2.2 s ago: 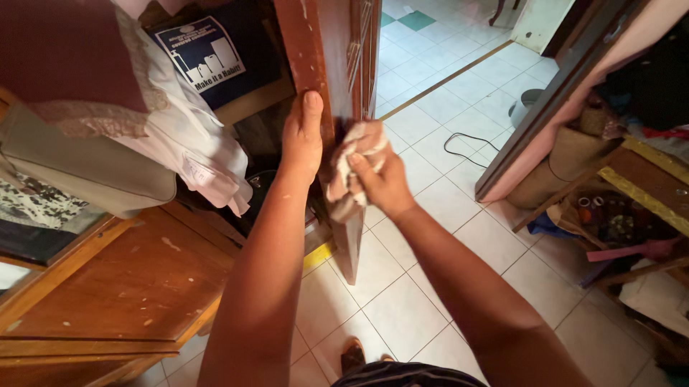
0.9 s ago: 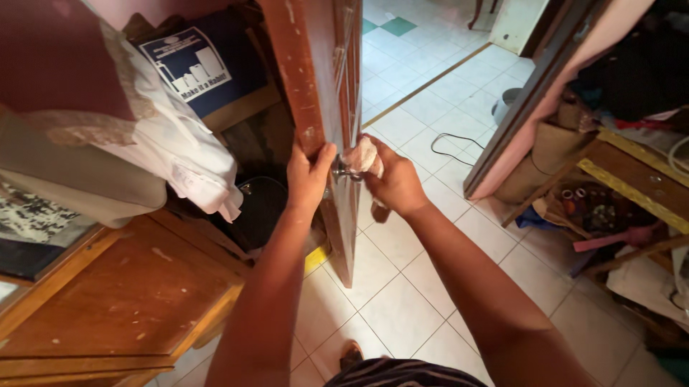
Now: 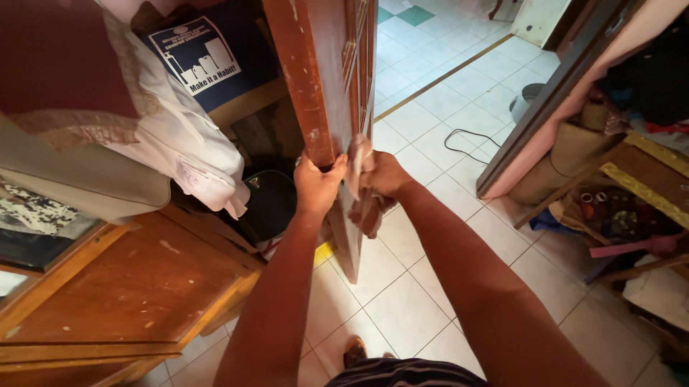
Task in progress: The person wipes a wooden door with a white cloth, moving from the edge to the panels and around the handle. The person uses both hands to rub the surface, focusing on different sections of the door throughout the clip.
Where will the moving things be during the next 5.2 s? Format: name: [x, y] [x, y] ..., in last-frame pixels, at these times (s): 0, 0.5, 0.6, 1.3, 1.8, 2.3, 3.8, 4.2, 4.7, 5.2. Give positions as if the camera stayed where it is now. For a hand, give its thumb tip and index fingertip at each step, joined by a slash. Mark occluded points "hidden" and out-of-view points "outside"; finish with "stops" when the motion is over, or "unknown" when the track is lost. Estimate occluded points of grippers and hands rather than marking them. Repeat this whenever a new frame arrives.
white and pink cloth: [363, 185] [383, 178] [389, 198] [361, 185] [362, 169] [383, 157] [388, 177] [388, 183] [385, 172] [383, 208]
paneled wooden door: [336, 97] [343, 99] [342, 96] [332, 99] [335, 107] [352, 140] [386, 205] [385, 204] [385, 198] [384, 195]
left hand: [344, 156]/[331, 145] [353, 158]/[339, 142] [352, 157]/[339, 147] [351, 155]/[336, 150] [350, 161]/[335, 154] [369, 154]/[344, 138] [367, 193]/[374, 169] [363, 196]/[373, 171] [364, 195]/[375, 170] [350, 203]/[362, 178]
right hand: [358, 181]/[362, 170] [391, 162]/[391, 169] [394, 183]/[403, 191] [352, 154]/[353, 148] [358, 159]/[358, 154] [385, 147]/[382, 143] [384, 173]/[402, 162] [385, 181]/[401, 168] [384, 169]/[399, 152] [379, 206]/[397, 188]

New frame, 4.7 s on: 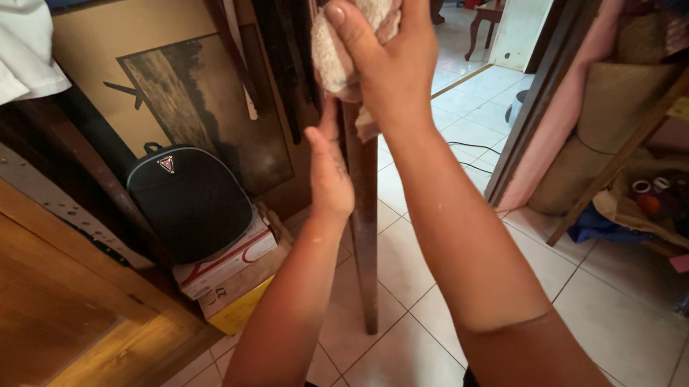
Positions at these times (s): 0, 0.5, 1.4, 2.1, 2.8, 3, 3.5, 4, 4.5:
white and pink cloth: [347, 52] [359, 183] [350, 243] [305, 64] outside outside outside hidden hidden
paneled wooden door: [358, 151] [355, 143] [334, 153] [314, 185] [211, 46] outside hidden hidden hidden
left hand: [305, 130]/[334, 92] [273, 154]/[307, 110] [307, 145]/[301, 94] outside unknown
right hand: [341, 19]/outside [347, 177]/[383, 140] [330, 251]/[359, 208] [238, 93]/[274, 9] outside unknown

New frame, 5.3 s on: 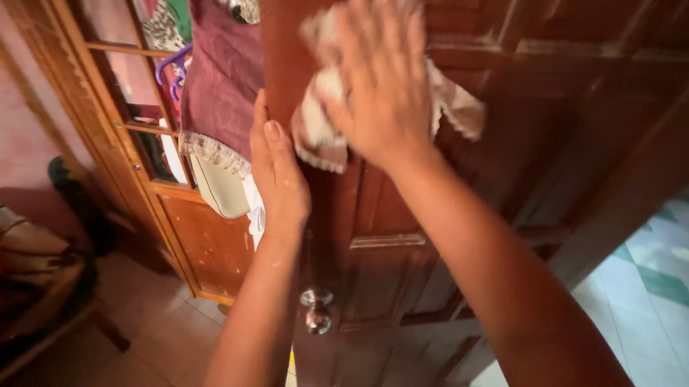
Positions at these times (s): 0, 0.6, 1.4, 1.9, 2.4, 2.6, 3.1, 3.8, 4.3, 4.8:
white and pink cloth: [366, 91] [467, 65] [450, 57] [554, 43] [578, 69] [596, 69] [595, 68] [617, 62] [644, 60] [679, 84]
paneled wooden door: [441, 193] [493, 165] [508, 114] [512, 111] [558, 125] [555, 124] [551, 128] [549, 146] [549, 161] [564, 159]
left hand: [269, 124]/[260, 94] [283, 95]/[275, 76] [309, 86]/[301, 67] [341, 117]/[302, 80] [495, 101]/[478, 54] [481, 104]/[468, 60] [469, 107]/[456, 67] [469, 112]/[457, 75] [538, 116]/[521, 75] [569, 122]/[556, 73]
right hand: [321, 87]/[348, 12] [438, 67]/[484, 3] [376, 76]/[389, 21] [482, 46]/outside [562, 65]/[588, 22] [556, 57]/[581, 18] [539, 47]/[555, 21] [564, 55]/[586, 13] [586, 53]/[602, 26] [644, 89]/[663, 64]

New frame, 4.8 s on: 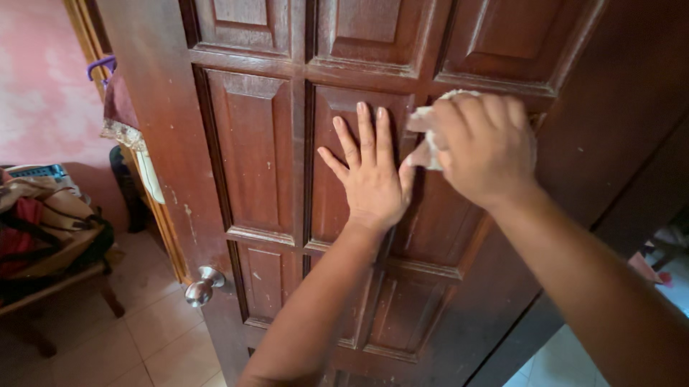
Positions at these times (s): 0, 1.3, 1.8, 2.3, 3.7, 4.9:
white and pink cloth: [458, 129] [513, 127] [501, 133] [535, 153] [468, 167] [457, 207]
paneled wooden door: [355, 188] [363, 186] [359, 244] stops
left hand: [409, 160]/[377, 113] [417, 150]/[390, 112] [419, 156]/[393, 116] [420, 155]/[394, 117] [398, 210]/[374, 169] [392, 255]/[368, 218]
right hand: [429, 132]/[434, 109] [488, 86]/[506, 80] [455, 96]/[470, 85] [490, 153]/[520, 108] [438, 164]/[447, 126] [409, 216]/[443, 173]

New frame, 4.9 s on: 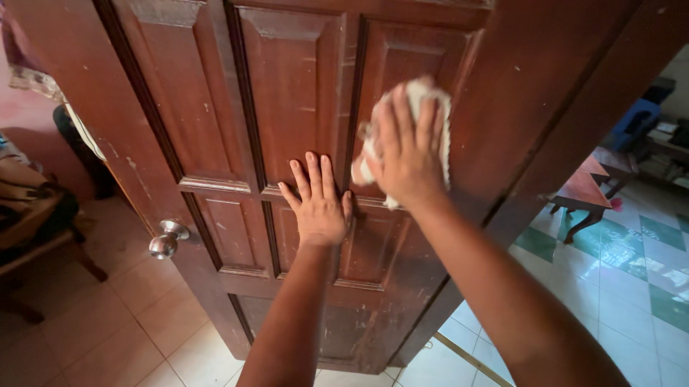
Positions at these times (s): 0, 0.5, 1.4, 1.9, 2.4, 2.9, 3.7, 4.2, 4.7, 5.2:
white and pink cloth: [405, 138] [402, 165] [359, 217] [364, 215] [384, 217] [417, 222] [442, 152] [473, 106] [428, 203] [351, 242]
left hand: [348, 193]/[321, 157] [347, 195]/[322, 162] [334, 209]/[316, 179] [334, 213]/[316, 181] [342, 214]/[317, 182] [344, 213]/[316, 182] [400, 228]/[378, 197] [410, 220]/[387, 189] [392, 241]/[365, 215] [371, 256]/[334, 238]
right hand: [360, 150]/[388, 101] [366, 189]/[368, 136] [341, 226]/[338, 211] [345, 224]/[343, 205] [360, 225]/[360, 204] [390, 232]/[391, 212] [408, 159]/[435, 119] [439, 107]/[482, 47] [398, 209]/[400, 188] [373, 235]/[348, 215]

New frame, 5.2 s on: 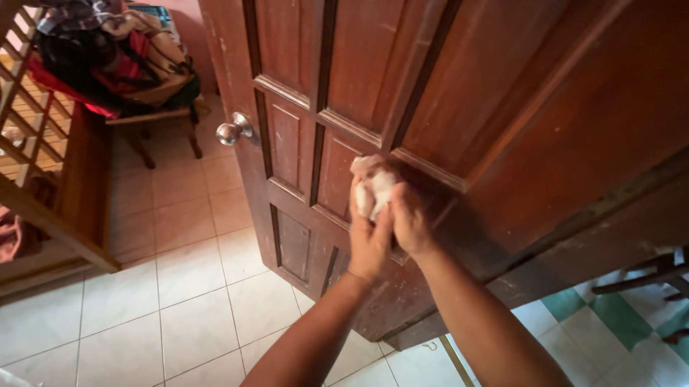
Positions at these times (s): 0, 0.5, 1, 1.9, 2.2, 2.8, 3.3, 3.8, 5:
white and pink cloth: [374, 186] [363, 134] [317, 116] [335, 135] [357, 141] [305, 120] [290, 108] [259, 96] [292, 115]
left hand: [388, 209]/[363, 178] [380, 160]/[370, 125] [338, 128]/[327, 99] [348, 152]/[344, 118] [371, 164]/[369, 132] [316, 144]/[310, 109] [304, 129]/[298, 96] [278, 113]/[264, 82] [306, 138]/[298, 97]
right hand: [394, 184]/[380, 157] [381, 166]/[384, 144] [377, 163]/[382, 135] [362, 157]/[380, 117] [365, 154]/[382, 117] [351, 149]/[364, 119] [338, 149]/[346, 128] [328, 132]/[332, 114] [327, 134]/[333, 116]

